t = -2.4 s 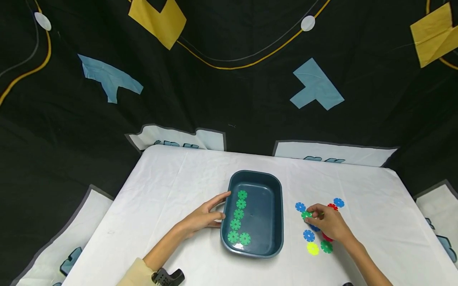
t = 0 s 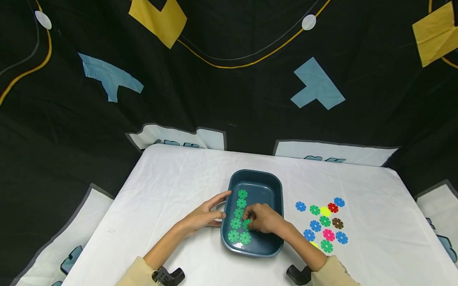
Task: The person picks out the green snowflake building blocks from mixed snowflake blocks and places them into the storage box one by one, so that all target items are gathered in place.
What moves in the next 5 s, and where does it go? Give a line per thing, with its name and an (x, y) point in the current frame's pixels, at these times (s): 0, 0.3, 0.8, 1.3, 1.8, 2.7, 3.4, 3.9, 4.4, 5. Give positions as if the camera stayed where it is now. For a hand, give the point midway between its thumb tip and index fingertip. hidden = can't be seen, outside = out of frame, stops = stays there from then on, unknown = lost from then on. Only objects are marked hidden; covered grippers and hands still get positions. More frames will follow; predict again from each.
green snowflake block: (314, 210) (314, 210) (314, 210) (314, 208) (315, 210) (313, 210) (273, 205) (256, 207) (251, 212) (249, 214)
right hand: (240, 223) (240, 223) (258, 208) (302, 205) (309, 210) (308, 208) (269, 201) (251, 204) (246, 208) (245, 209)

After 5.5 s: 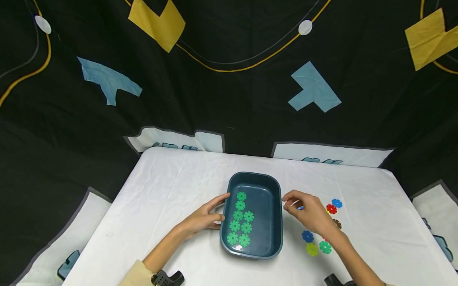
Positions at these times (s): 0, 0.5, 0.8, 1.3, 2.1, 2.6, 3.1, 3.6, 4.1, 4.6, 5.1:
green snowflake block: (323, 223) (323, 223) (324, 221) (324, 221) (314, 214) (279, 200) (258, 199) (251, 203) stops
right hand: (277, 204) (316, 217) (317, 220) (316, 221) (307, 212) (273, 197) (253, 195) (245, 198) (244, 200) (247, 198) (284, 206)

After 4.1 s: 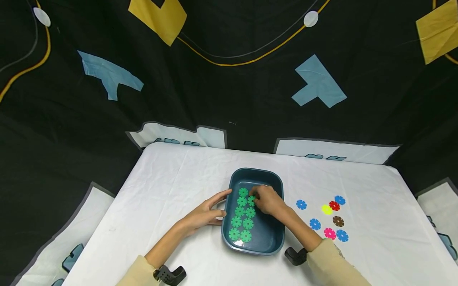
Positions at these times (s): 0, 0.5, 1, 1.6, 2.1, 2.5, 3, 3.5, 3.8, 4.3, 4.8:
green snowflake block: (328, 244) (328, 244) (328, 244) (326, 243) (328, 243) (328, 245) (316, 225) (277, 199) (262, 191) (254, 190) (254, 190)
right hand: (246, 197) (249, 195) (286, 203) (319, 238) (319, 243) (320, 243) (309, 221) (274, 196) (259, 188) (250, 185) (250, 186)

